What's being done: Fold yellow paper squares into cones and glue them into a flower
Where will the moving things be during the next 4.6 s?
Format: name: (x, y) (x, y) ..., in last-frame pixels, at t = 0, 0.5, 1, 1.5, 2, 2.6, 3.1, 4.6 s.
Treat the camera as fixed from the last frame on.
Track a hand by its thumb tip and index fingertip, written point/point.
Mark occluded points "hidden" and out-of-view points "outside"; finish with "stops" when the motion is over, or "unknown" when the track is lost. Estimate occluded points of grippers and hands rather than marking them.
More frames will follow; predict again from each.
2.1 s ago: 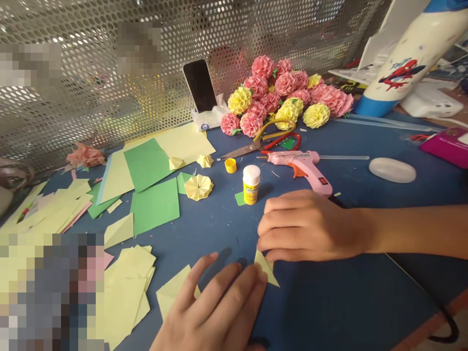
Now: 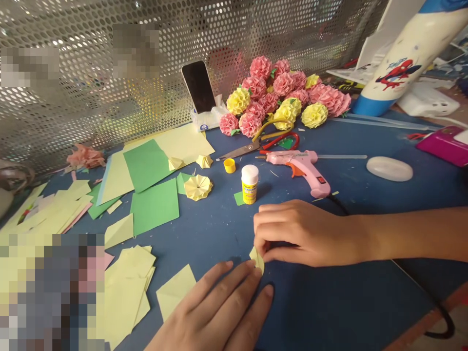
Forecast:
small yellow folded paper cone: (257, 259) (257, 260) (256, 259) (256, 256) (257, 258) (215, 224) stops
yellow paper square: (175, 291) (175, 291) (175, 291) (175, 291) (175, 291) (178, 295) (180, 299) (257, 280)
left hand: (264, 350)/(272, 292) (264, 346)/(281, 299) outside/(277, 293) (262, 346)/(272, 291) (261, 330)/(269, 289) (223, 272)/(234, 239) (174, 293)/(170, 277) (232, 293)/(246, 281)
right hand: (262, 255)/(267, 256) (255, 253)/(265, 253) (256, 251)/(265, 254) (268, 264)/(263, 260) (273, 261)/(282, 264) (276, 267)/(276, 263) (281, 276)/(279, 267) (279, 283)/(270, 282)

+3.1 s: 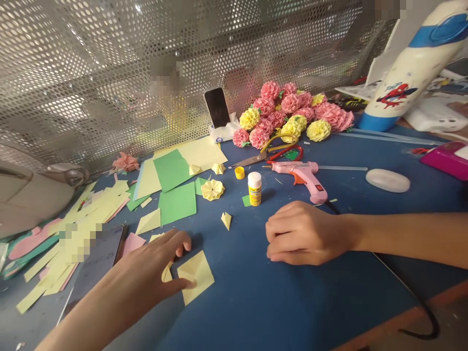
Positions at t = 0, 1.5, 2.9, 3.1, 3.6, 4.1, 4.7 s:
yellow paper square: (196, 276) (257, 262) stops
left hand: (191, 272)/(188, 258) (237, 271)/(249, 265) (245, 277)/(248, 271) (242, 277)/(249, 270) (238, 276)/(250, 272) (239, 274)/(249, 271) (254, 264)/(249, 255)
right hand: (276, 259)/(277, 257) (274, 264)/(268, 267) (267, 286)/(245, 256) (265, 288)/(242, 254) (270, 284)/(257, 259) (279, 259)/(293, 270) (268, 288)/(266, 254)

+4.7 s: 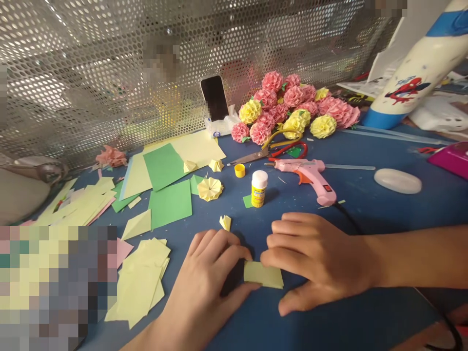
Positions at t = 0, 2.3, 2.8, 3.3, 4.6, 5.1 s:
yellow paper square: (263, 274) (273, 290) (274, 289) (276, 289) (267, 275) (271, 290)
right hand: (278, 308)/(272, 263) (294, 288)/(302, 286) (288, 293)/(305, 296) (296, 294)/(314, 287) (274, 273)/(255, 251) (273, 280)/(257, 258)

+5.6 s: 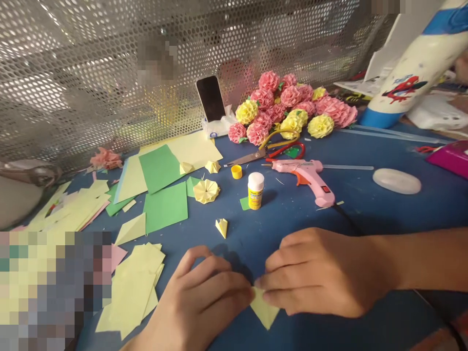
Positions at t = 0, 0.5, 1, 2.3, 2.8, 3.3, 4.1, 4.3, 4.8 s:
yellow paper square: (265, 307) (263, 305) (263, 308) (266, 301) (258, 299) (264, 304) (249, 284) (248, 268) (250, 266)
left hand: (241, 300)/(259, 299) (243, 294)/(258, 298) (241, 302)/(261, 301) (254, 311)/(257, 288) (235, 280)/(238, 290) (238, 310)/(255, 300) (248, 330)/(253, 299) (254, 331)/(254, 297) (251, 331)/(249, 290)
right hand: (288, 311)/(271, 303) (291, 314)/(273, 308) (293, 320)/(276, 312) (284, 338)/(278, 289) (266, 291)/(280, 290) (279, 296)/(262, 289) (260, 272)/(274, 273) (260, 273)/(275, 271) (258, 266)/(268, 262)

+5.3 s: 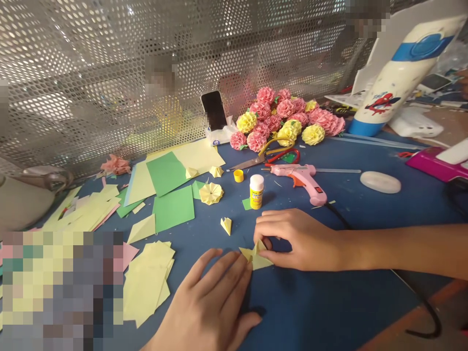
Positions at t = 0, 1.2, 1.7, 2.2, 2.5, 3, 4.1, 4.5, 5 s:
yellow paper square: (257, 257) (255, 262) (254, 263) (258, 260) (266, 265) (267, 267) (263, 257) (260, 255) (258, 255)
left hand: (259, 309)/(254, 271) (255, 300)/(255, 274) (245, 294)/(253, 274) (257, 316)/(259, 285) (274, 347)/(282, 307) (255, 298)/(261, 275) (260, 302)/(263, 268) (257, 306)/(264, 270) (256, 309)/(264, 268)
right hand: (263, 252)/(270, 254) (265, 282)/(263, 266) (267, 276)/(283, 277) (264, 261)/(262, 263) (265, 259)/(260, 263) (262, 255)/(266, 262) (270, 268)/(275, 258) (269, 261)/(270, 255) (271, 257)/(275, 256)

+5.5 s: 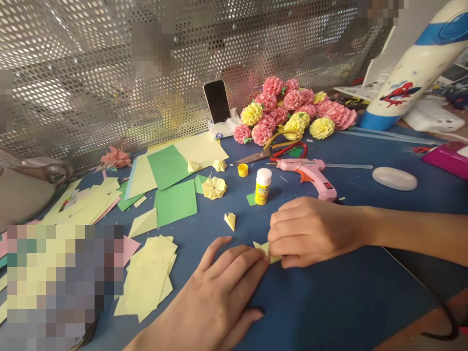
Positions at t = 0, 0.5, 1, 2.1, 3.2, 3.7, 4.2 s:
left hand: (261, 308)/(273, 262) (255, 304)/(271, 264) (255, 302)/(269, 263) (248, 296)/(267, 271) (238, 289)/(266, 268) (239, 283)/(265, 266) (237, 289)/(268, 274)
right hand: (281, 261)/(278, 254) (283, 258)/(276, 260) (280, 260)/(280, 262) (272, 249)/(274, 253) (277, 260)/(269, 257) (286, 259)/(302, 270) (270, 255)/(277, 250)

